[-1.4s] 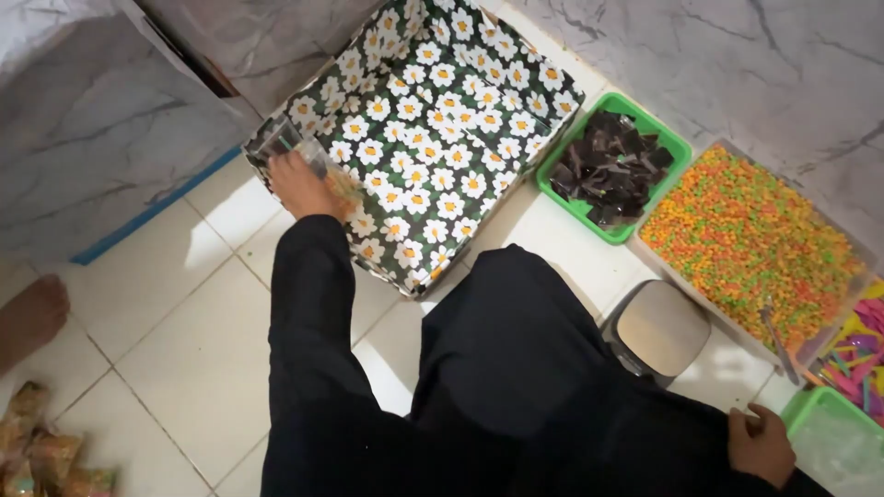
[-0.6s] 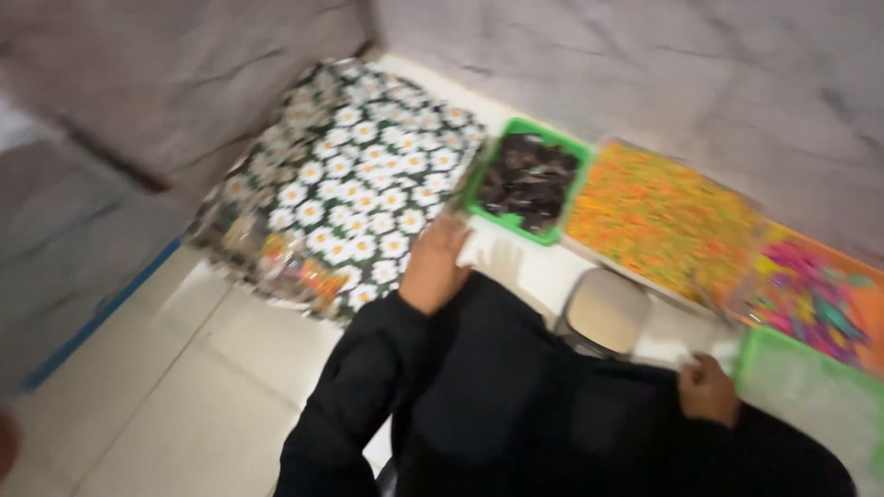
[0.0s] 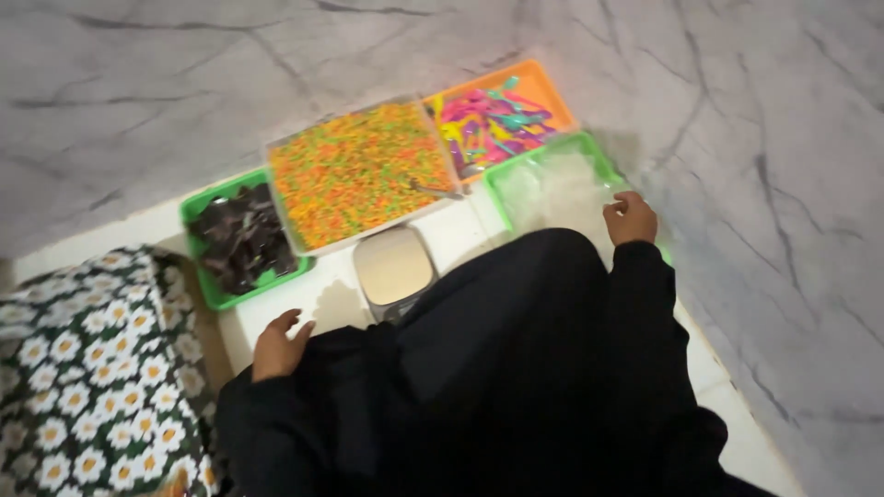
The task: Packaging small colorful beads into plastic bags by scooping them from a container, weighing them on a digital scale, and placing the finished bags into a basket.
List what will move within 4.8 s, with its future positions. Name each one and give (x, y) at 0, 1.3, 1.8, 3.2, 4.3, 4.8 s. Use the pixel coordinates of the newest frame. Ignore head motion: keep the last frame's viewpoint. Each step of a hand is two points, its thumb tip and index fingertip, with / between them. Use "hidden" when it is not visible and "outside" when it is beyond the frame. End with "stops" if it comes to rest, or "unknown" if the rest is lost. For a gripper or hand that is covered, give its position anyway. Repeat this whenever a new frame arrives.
clear plastic bag: hidden (582, 197) (448, 229) (427, 235) (388, 212) (360, 231)
left hand: (312, 324)/(299, 313) (314, 325)/(301, 316) (403, 290)/(350, 241) (441, 259)/(404, 208) (416, 229)/(375, 183) (391, 242)/(348, 205)
right hand: (608, 208)/(617, 198) (595, 186)/(601, 187) (461, 216)/(465, 211) (429, 246)/(435, 223) (478, 160)/(480, 152) (479, 170)/(486, 161)

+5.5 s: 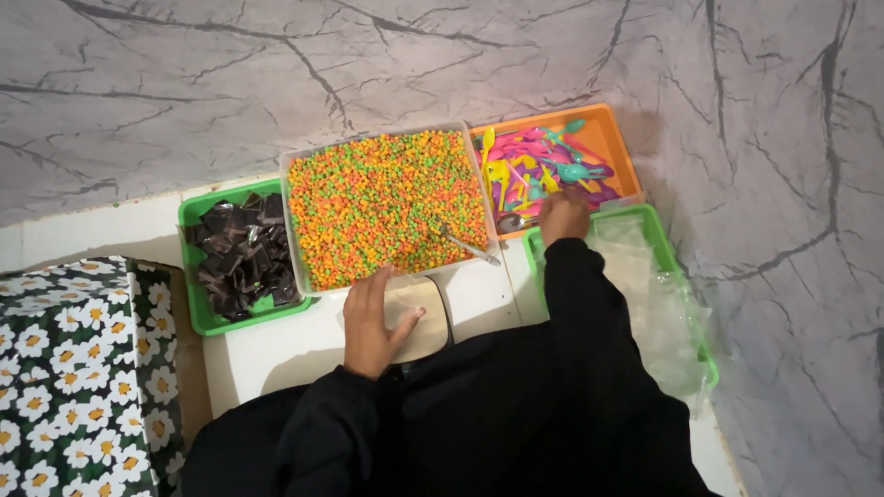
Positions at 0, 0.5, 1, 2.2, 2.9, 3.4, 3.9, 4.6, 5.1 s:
clear plastic bag: (396, 297) (406, 291) (399, 343) (338, 317) (321, 315) (356, 245) (374, 217) (359, 211) (351, 236)
small teal plastic spoon: hidden (489, 259) (423, 349) (344, 325) (320, 323) hidden hidden hidden hidden
metal spoon: (470, 247) (470, 247) (470, 247) (469, 246) (465, 222) (463, 195) (451, 193) (471, 191) (470, 210)
left hand: (426, 311)/(392, 265) (435, 314)/(406, 263) (439, 360)/(407, 304) (358, 332)/(322, 291) (347, 322)/(303, 274) (388, 254)/(351, 216) (420, 221)/(390, 179) (391, 224)/(350, 185) (380, 251)/(340, 212)
right hand: (547, 199)/(552, 202) (535, 264)/(532, 255) (424, 357)/(416, 342) (497, 257)/(506, 238) (480, 221)/(478, 218) (497, 197)/(495, 194) (493, 185)/(488, 182) (498, 190)/(492, 188) (491, 216)/(492, 207)

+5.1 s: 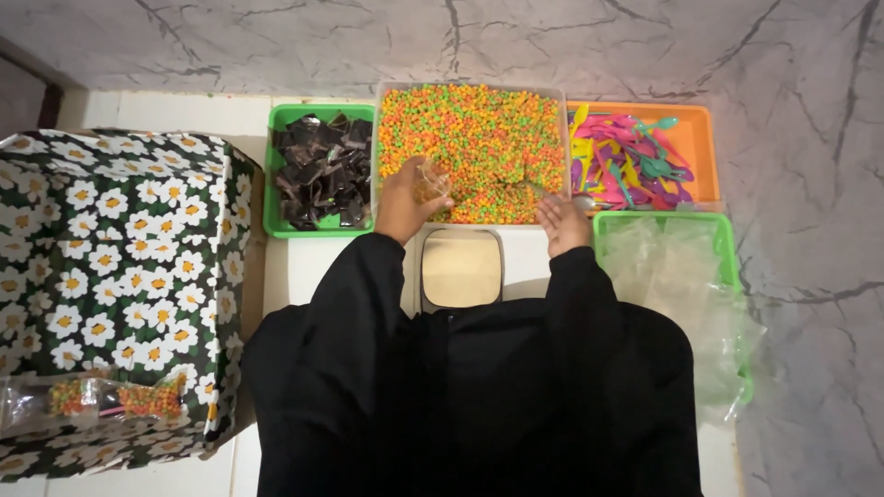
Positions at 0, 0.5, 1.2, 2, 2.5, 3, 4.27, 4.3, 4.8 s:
clear plastic bag: (428, 185) (447, 176) (453, 173) (449, 186) (455, 184) (461, 168) (457, 187) (457, 187) (455, 180)
metal spoon: (540, 191) (540, 163) (565, 168) (546, 176) (529, 173) (532, 153) (534, 178) (531, 176) (535, 185)
left hand: (454, 206)/(423, 159) (483, 188)/(463, 149) (480, 183)/(451, 146) (475, 195)/(461, 162) (495, 197)/(475, 149) (487, 187)/(451, 138) (498, 201)/(474, 154) (499, 202)/(475, 153) (470, 187)/(446, 146)
right hand: (560, 201)/(560, 193) (586, 173)/(580, 165) (596, 177)/(592, 174) (584, 187)/(579, 181) (574, 176)/(566, 170) (579, 160)/(569, 151) (576, 189)/(571, 179) (573, 189)/(567, 178) (574, 197)/(569, 196)

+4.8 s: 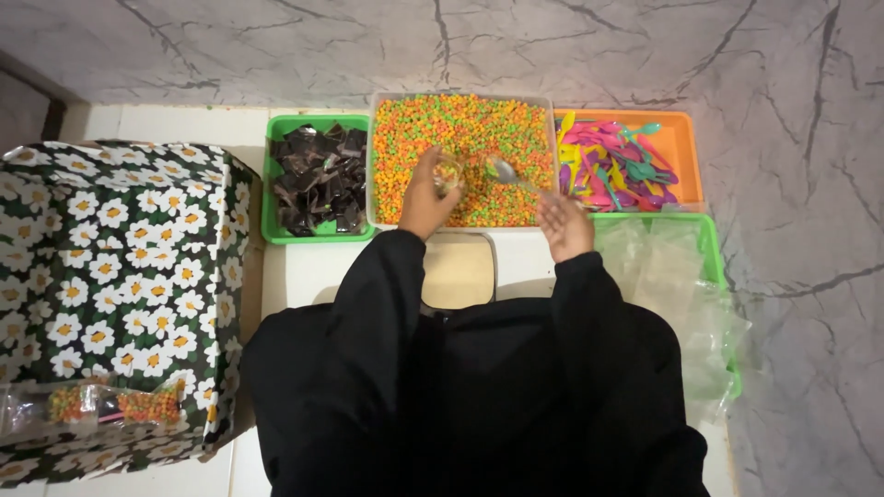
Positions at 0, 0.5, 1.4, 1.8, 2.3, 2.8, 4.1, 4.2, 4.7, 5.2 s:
clear plastic bag: (445, 179) (429, 193) (455, 255) (464, 241) (460, 255) (455, 253) (455, 253) (455, 253) (452, 249) (349, 250)
small teal plastic spoon: hidden hidden (456, 266) (459, 243) (458, 252) (453, 252) (453, 252) (453, 252) (448, 246) (344, 249)
metal spoon: (525, 185) (521, 203) hidden hidden (515, 200) stops
left hand: (459, 186)/(435, 147) (446, 181)/(410, 153) (455, 242)/(454, 217) (400, 264)/(384, 248) (421, 321)/(416, 307) (420, 329)/(410, 321) (342, 288)/(325, 277) (344, 290)/(328, 280) (344, 287)/(332, 277) (360, 290)/(316, 223)
right hand: (562, 195)/(558, 194) (534, 219)/(551, 204) (480, 226)/(486, 206) (502, 220)/(507, 213) (497, 264)/(510, 243) (493, 283)/(505, 261) (494, 255)/(511, 253) (488, 257)/(503, 254) (477, 249)/(484, 245) (373, 250)/(368, 244)

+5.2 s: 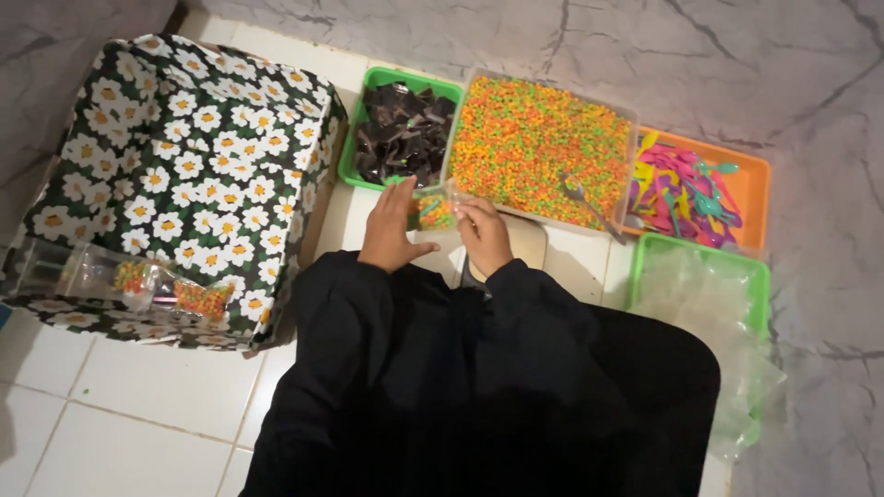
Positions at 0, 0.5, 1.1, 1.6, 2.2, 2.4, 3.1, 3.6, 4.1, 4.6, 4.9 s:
clear plastic bag: (435, 210) (363, 183) (367, 184) (415, 194) (493, 247) (502, 260) (522, 288) (522, 296) (521, 310) (528, 317) (532, 319)
small teal plastic spoon: (430, 208) hidden hidden hidden hidden hidden hidden (516, 298) hidden hidden hidden
small dark brown sachet: hidden hidden (422, 180) (481, 189) (508, 243) (510, 260) (527, 293) (531, 300) (534, 307) (542, 312) (544, 314)
left hand: (436, 251)/(413, 176) (381, 201)/(334, 173) (386, 198)/(343, 170) (437, 211)/(408, 169) (508, 279)/(495, 216) (522, 295)/(509, 231) (542, 317)/(521, 256) (543, 318)/(529, 270) (532, 282)/(533, 267) (545, 297)/(546, 288) (550, 299)/(550, 292)
right hand: (461, 215)/(456, 208) (447, 184)/(446, 178) (419, 185)/(421, 183) (478, 197)/(489, 178) (509, 243)/(516, 232) (518, 258)/(522, 251) (539, 284)/(541, 274) (547, 290)/(544, 278) (561, 304)/(577, 281) (559, 298)/(561, 294) (559, 301)/(559, 297)

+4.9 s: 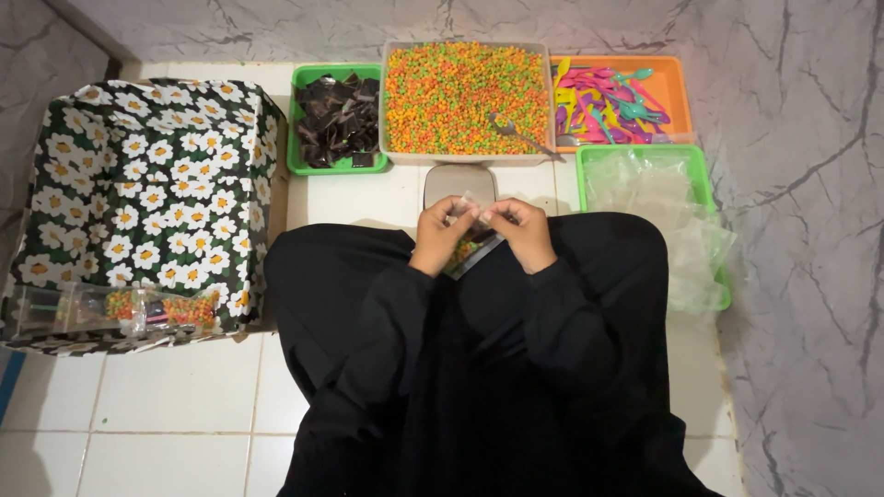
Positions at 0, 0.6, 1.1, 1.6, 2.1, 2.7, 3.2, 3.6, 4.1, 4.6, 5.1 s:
clear plastic bag: (470, 239) (469, 236) (468, 234) (459, 230) (405, 212) (143, 243) (153, 327) (164, 324) (157, 331) (157, 331) hidden
small dark brown sachet: (478, 231) (477, 226) (474, 226) (467, 221) (412, 201) (127, 237) hidden hidden hidden hidden hidden
left hand: (477, 214)/(475, 208) (481, 211)/(479, 206) (474, 209)/(473, 207) (464, 201)/(462, 198) (400, 180)/(401, 178) (99, 240)/(81, 249) (96, 318)/(78, 316) (192, 311)/(181, 298) (233, 237)/(198, 219) (385, 213)/(370, 191) (369, 225)/(354, 212)
right hand: (488, 217)/(488, 213) (487, 212)/(488, 213) (488, 216)/(490, 215) (484, 210)/(483, 205) (471, 191)/(472, 182) (477, 212)/(479, 210) (473, 221)/(476, 217) (470, 223)/(474, 220) (471, 224)/(472, 216) (521, 204)/(526, 194) (691, 261)/(702, 258)

